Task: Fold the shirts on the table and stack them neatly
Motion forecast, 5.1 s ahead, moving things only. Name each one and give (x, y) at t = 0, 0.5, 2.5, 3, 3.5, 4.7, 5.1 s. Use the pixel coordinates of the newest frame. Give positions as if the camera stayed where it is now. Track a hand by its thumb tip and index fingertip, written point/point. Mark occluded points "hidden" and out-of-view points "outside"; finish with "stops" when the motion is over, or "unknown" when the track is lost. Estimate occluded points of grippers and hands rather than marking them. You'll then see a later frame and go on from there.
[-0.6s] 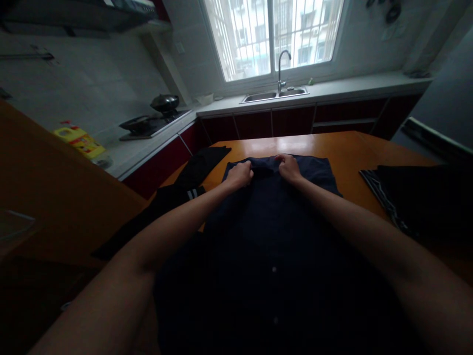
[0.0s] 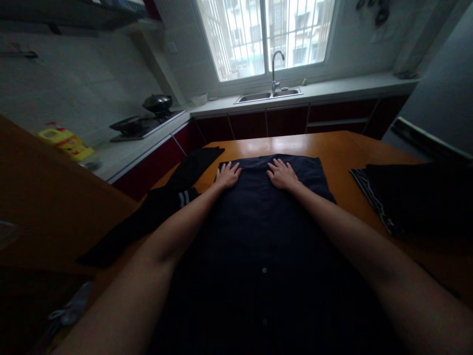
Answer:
navy button-up shirt: (265, 256) (267, 257) (270, 243) (268, 276) (268, 299) outside outside
left hand: (240, 169)/(237, 163) (235, 166)/(233, 161) (163, 260)/(161, 257) (137, 291)/(136, 275) outside outside outside
right hand: (267, 172)/(268, 164) (252, 174)/(254, 166) unknown

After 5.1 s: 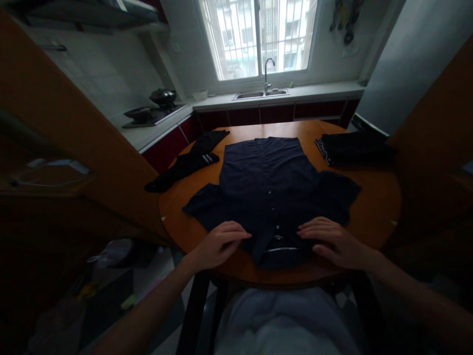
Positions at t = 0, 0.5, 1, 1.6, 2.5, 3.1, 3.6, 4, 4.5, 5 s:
navy button-up shirt: (270, 191) (270, 190) (271, 193) (270, 196) (268, 196) (269, 198) (268, 203) stops
left hand: (242, 238)/(256, 236) (268, 248)/(275, 222) (262, 279)/(277, 249) (213, 183)/(211, 177) (248, 174)/(243, 168) (251, 169)/(246, 162) (246, 156)/(245, 152) (253, 148)/(255, 144) (255, 141)/(256, 137) (246, 143)/(245, 141)
right hand: (309, 245)/(298, 237) (290, 231)/(279, 209) (303, 278)/(282, 240) (300, 181)/(302, 171) (275, 175)/(278, 166) (282, 168)/(285, 160) (282, 153)/(284, 148) (258, 160)/(253, 154) (266, 141)/(267, 136) (288, 140)/(291, 136)

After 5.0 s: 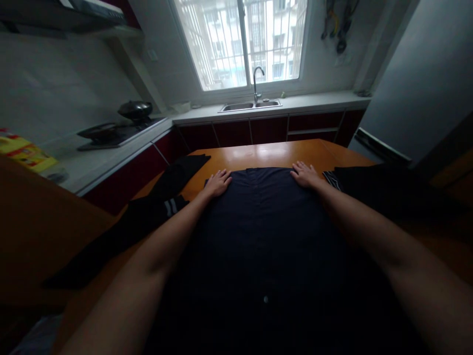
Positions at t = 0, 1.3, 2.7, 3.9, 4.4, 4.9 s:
navy button-up shirt: (265, 278) (271, 298) (271, 291) (271, 270) (271, 274) (273, 281)
left hand: (233, 178)/(232, 172) (259, 306)/(250, 267) (250, 295)/(251, 267) (160, 301)/(152, 286) (157, 318)/(145, 313) (152, 304)/(142, 309)
right hand: (289, 172)/(292, 165) (272, 313)/(255, 276) (263, 314)/(254, 286) stops

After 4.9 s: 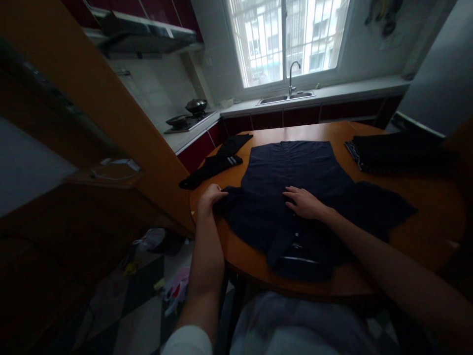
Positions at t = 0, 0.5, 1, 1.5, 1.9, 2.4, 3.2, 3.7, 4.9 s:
left hand: (227, 195)/(224, 194) (245, 184)/(247, 173) (248, 179)/(247, 180) (245, 185)/(241, 189) (240, 179)/(244, 179) (253, 183)/(254, 176) (253, 181)/(254, 175) (240, 173)/(243, 171) (253, 180)/(255, 177)
right hand: (286, 203)/(282, 194) (286, 203)/(281, 194) (283, 204)/(277, 194) (268, 198)/(262, 201) (276, 197)/(263, 198) (262, 217)/(254, 205) (260, 225)/(249, 215) (259, 219)/(249, 211) (262, 212)/(254, 208)

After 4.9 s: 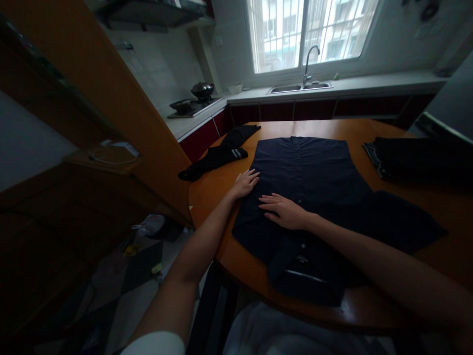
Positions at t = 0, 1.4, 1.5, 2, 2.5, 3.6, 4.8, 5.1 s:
right hand: (266, 215)/(257, 209) (266, 214)/(256, 209) (266, 214)/(257, 209) (266, 215)/(257, 209) (266, 209)/(258, 204) (269, 207)/(261, 199) stops

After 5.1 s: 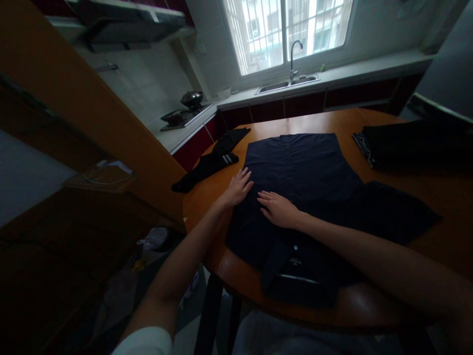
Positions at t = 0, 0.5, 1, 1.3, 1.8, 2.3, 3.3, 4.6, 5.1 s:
left hand: (253, 183)/(253, 173) (260, 179)/(264, 172) (247, 176)/(248, 171) (232, 171)/(235, 166) (259, 181)/(266, 175) stops

